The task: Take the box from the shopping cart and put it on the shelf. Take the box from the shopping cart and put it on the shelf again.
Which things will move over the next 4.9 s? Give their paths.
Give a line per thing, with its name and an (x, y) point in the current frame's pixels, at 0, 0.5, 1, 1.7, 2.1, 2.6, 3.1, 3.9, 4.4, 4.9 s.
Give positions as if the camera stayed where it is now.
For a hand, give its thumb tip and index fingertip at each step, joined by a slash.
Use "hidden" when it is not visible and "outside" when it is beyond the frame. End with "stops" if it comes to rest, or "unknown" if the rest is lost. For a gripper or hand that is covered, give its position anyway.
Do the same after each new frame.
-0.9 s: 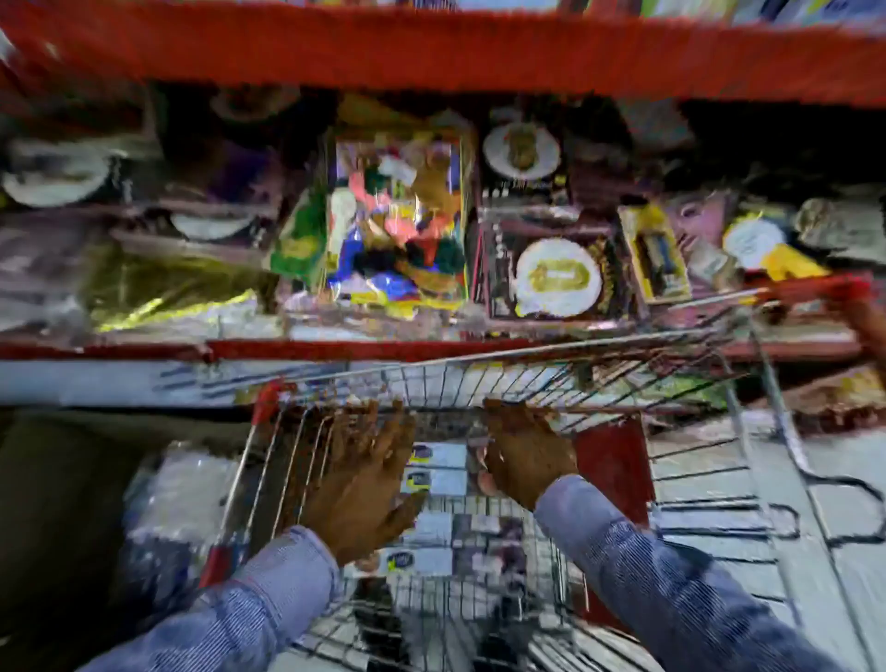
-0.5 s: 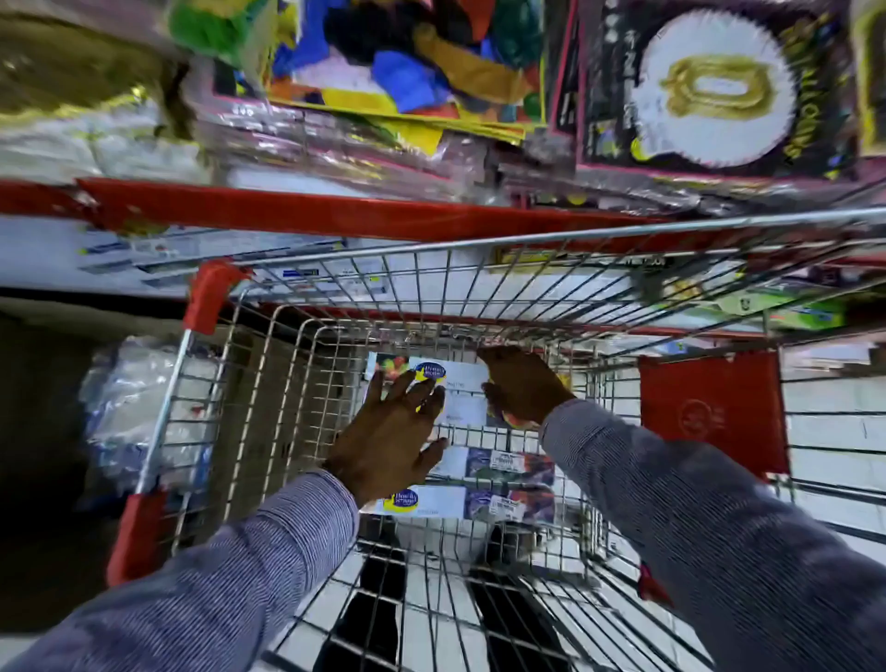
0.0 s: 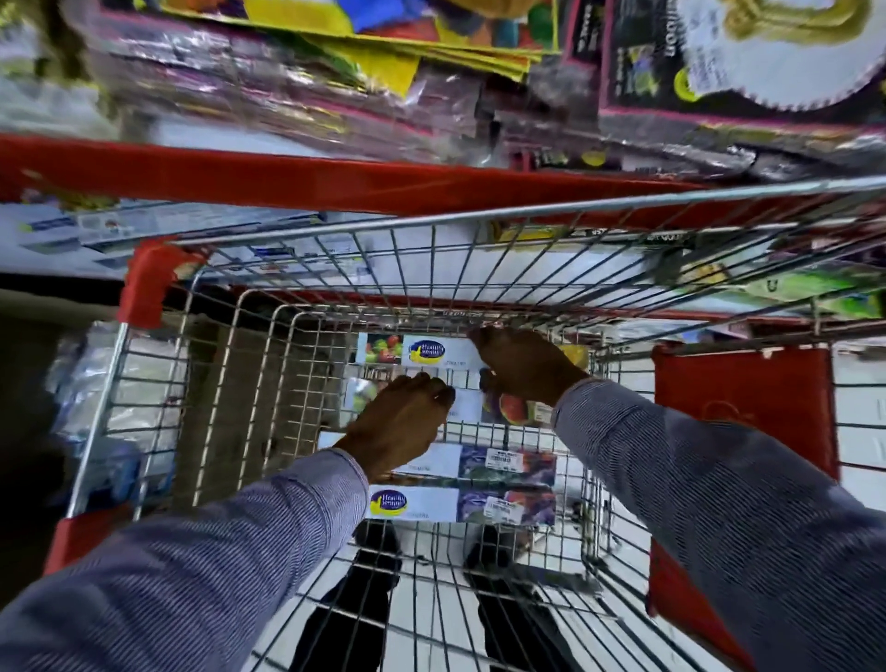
light blue food wrap box with fruit pictures: (471, 355) (492, 338) hidden hidden hidden hidden hidden hidden hidden hidden
light blue food wrap box with fruit pictures: (457, 403) (458, 422) hidden hidden hidden hidden hidden hidden hidden hidden
light blue food wrap box with purple end: (440, 461) (440, 461) (440, 461) (440, 461) (440, 461) (440, 461) (440, 461) (440, 461) (436, 457) (461, 406)
left hand: (422, 409)/(444, 386) (431, 435)/(442, 386) unknown
right hand: (487, 372)/(477, 330) (512, 370)/(508, 311) unknown

